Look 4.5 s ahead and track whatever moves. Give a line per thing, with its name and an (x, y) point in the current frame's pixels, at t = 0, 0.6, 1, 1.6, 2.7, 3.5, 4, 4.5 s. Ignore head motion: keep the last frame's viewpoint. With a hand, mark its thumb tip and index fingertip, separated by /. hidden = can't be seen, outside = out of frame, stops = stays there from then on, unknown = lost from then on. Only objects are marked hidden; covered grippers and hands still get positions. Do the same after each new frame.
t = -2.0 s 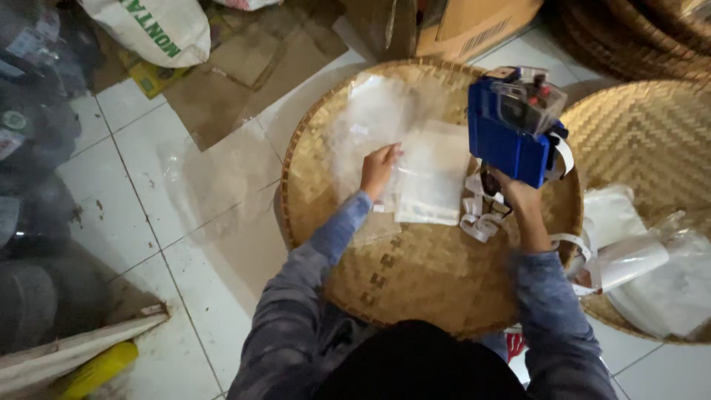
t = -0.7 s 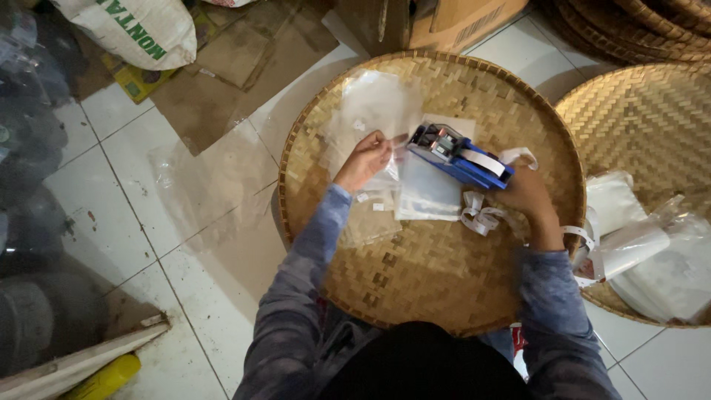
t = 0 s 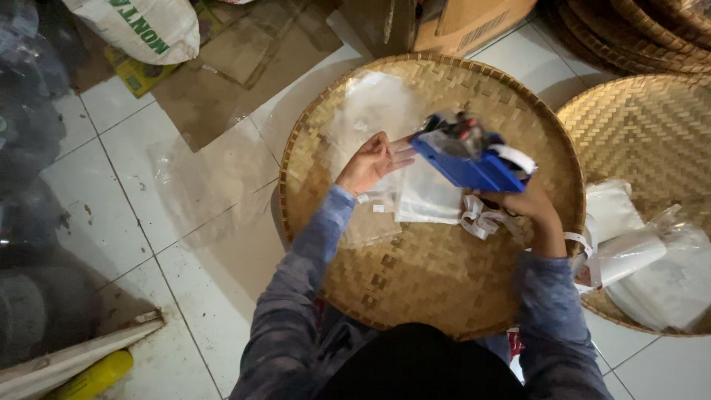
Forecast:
blue price label gun: (472, 159) (481, 159) (472, 163) (479, 169) (480, 172) (489, 174) (507, 183) (519, 192)
clear plastic bag: (383, 133) (380, 138) (381, 139) (376, 145) (385, 148) (396, 149) stops
left hand: (387, 152)/(384, 155) (373, 143)/(372, 150) (384, 153)/(380, 158) (383, 152)/(381, 159) (385, 156)/(381, 163) (390, 146)/(390, 154) (408, 154)/(402, 134) (462, 206)/(457, 173)
right hand: (479, 194)/(486, 167) (488, 195)/(497, 166) (481, 199)/(489, 168) (487, 210)/(491, 187) (489, 209)/(493, 188) (500, 211)/(503, 193) (510, 218)/(506, 197) (515, 233)/(510, 189)

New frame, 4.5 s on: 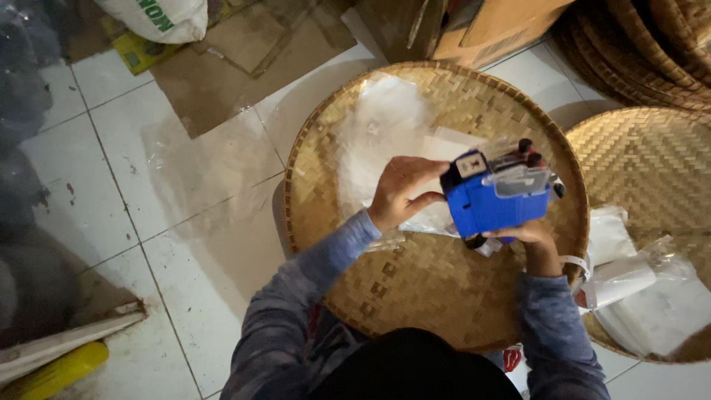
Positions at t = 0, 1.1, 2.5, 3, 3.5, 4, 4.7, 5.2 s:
blue price label gun: (498, 194) (513, 220) (509, 194) (497, 179) (489, 194) (487, 188) stops
left hand: (446, 200)/(445, 166) (461, 238)/(461, 226) (459, 208)/(439, 159) (424, 165)/(418, 146) (420, 201)/(420, 176) (427, 202)/(410, 172) (423, 200)/(409, 182) (421, 196)/(413, 183)
right hand: (491, 234)/(489, 191) (504, 254)/(491, 211) (486, 226)/(488, 202) (510, 213)/(521, 186) (510, 230)/(522, 223) (506, 222)/(519, 210) (505, 224)/(521, 215) (500, 222)/(516, 213)

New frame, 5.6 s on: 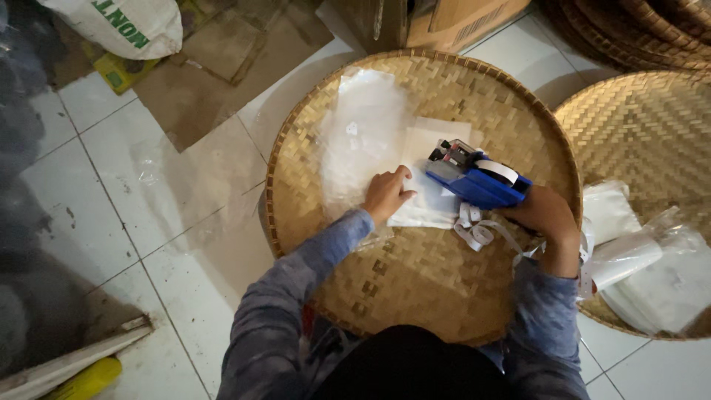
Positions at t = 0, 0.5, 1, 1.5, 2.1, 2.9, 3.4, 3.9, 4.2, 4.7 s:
clear plastic bag: (422, 176) (419, 177) (413, 165) (384, 133) (364, 127) stops
left hand: (416, 192)/(408, 176) (412, 187)/(402, 169) (398, 161)/(391, 151) (373, 136)/(378, 149) (380, 152)/(385, 147) (407, 180)/(392, 168) (407, 176)/(393, 177) stops
right hand: (498, 211)/(514, 202) (494, 208)/(510, 193) (494, 204)/(516, 196) (490, 203)/(504, 187) (490, 199)/(505, 185) (489, 202)/(504, 185) (490, 205)/(508, 189) stops

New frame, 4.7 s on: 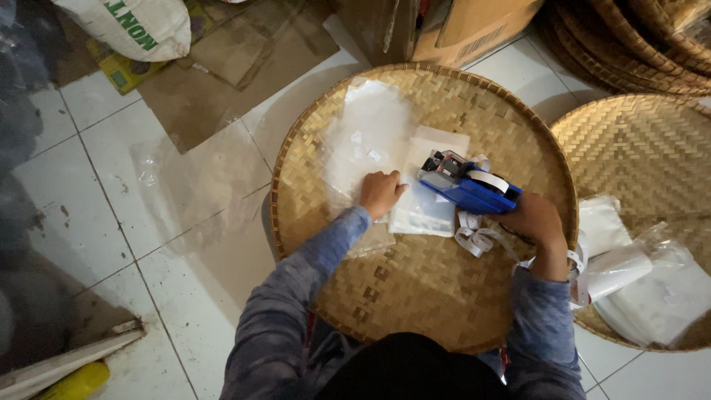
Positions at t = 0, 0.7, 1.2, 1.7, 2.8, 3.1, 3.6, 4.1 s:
blue price label gun: (468, 184) (471, 183) (465, 183) (475, 166) (477, 183) stops
clear plastic bag: (423, 186) (423, 186) (427, 186) (424, 158) (379, 148) (375, 141) stops
left hand: (408, 186)/(396, 185) (411, 186)/(398, 185) (413, 187)/(401, 184) (410, 171)/(402, 173) (359, 150)/(361, 143) (391, 168)/(385, 162) (391, 176)/(399, 166) (396, 182)/(401, 164)
right hand: (489, 217)/(508, 204) (492, 215)/(508, 201) (490, 214)/(504, 201) (481, 201)/(498, 179) (497, 218)/(513, 203) (497, 218)/(511, 204) (500, 222)/(518, 213) (500, 221)/(514, 203)

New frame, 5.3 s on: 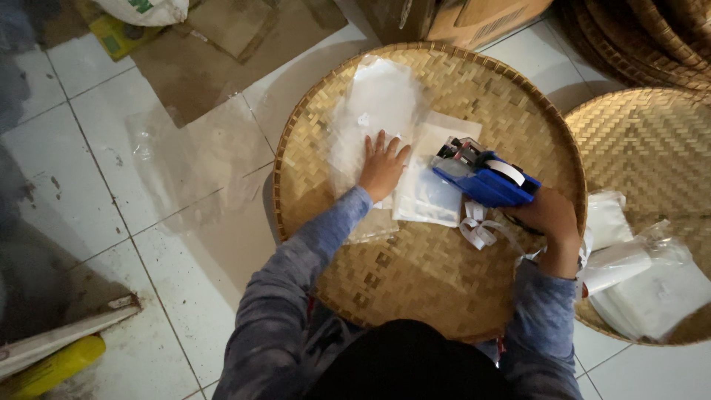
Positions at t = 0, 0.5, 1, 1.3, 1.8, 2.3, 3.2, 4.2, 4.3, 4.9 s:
blue price label gun: (485, 176) (490, 181) (489, 180) (489, 181) (472, 163) (490, 173) (484, 154) (450, 167) (451, 166) (455, 157)
clear plastic bag: (429, 170) (429, 170) (425, 173) (381, 142) (372, 122) stops
left hand: (406, 168)/(407, 147) (408, 174)/(410, 152) (422, 191)/(411, 151) (399, 168)/(387, 136) (422, 179)/(406, 160) (424, 181)/(408, 180) (416, 176)/(400, 175) (458, 174)/(451, 171) (453, 173)/(446, 171) (450, 163)/(452, 152)
right hand: (503, 212)/(520, 197) (509, 217)/(526, 199) (510, 219)/(529, 203) (510, 217)/(528, 201) (488, 199)/(503, 186) (507, 210)/(532, 196) (499, 191)/(527, 183) (478, 179)/(483, 170) (475, 177)/(481, 169) (476, 176)/(485, 163)

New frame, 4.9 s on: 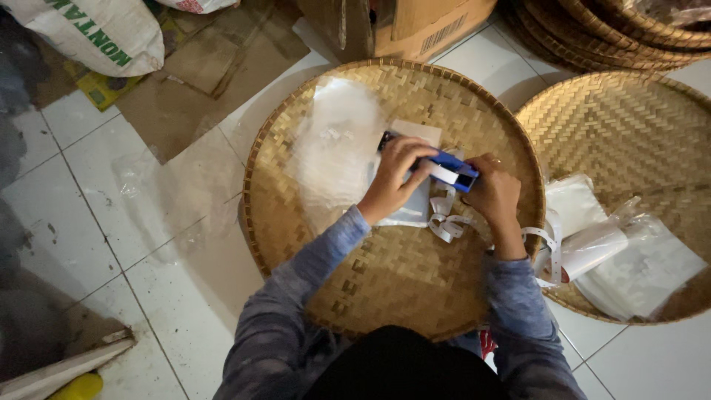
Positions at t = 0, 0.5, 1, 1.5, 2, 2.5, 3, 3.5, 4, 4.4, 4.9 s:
blue price label gun: (433, 162) (485, 134) (478, 177) (484, 198) (486, 181) (462, 162) (457, 173) (462, 169) (450, 176) (455, 173) (455, 173)
clear plastic bag: (410, 194) (410, 194) (402, 174) (401, 153) (340, 136) (335, 140) stops
left hand: (427, 168)/(427, 157) (390, 185)/(373, 169) (391, 176)/(381, 178) (392, 167)/(390, 170) (390, 150)/(373, 144) (409, 176)/(394, 171) (404, 184)/(387, 169) (408, 177)/(390, 158) (414, 180)/(401, 144) (413, 174)/(407, 147) (411, 171)/(408, 151)
right hand: (459, 179)/(465, 165) (485, 177)/(509, 148) (511, 204)/(522, 193) (513, 224)/(526, 210) (507, 211)/(514, 191) (483, 194)/(495, 174) (478, 205)/(502, 191) (470, 206)/(481, 184) (465, 211)/(473, 186) (471, 212)/(473, 202) (466, 212)/(467, 202)

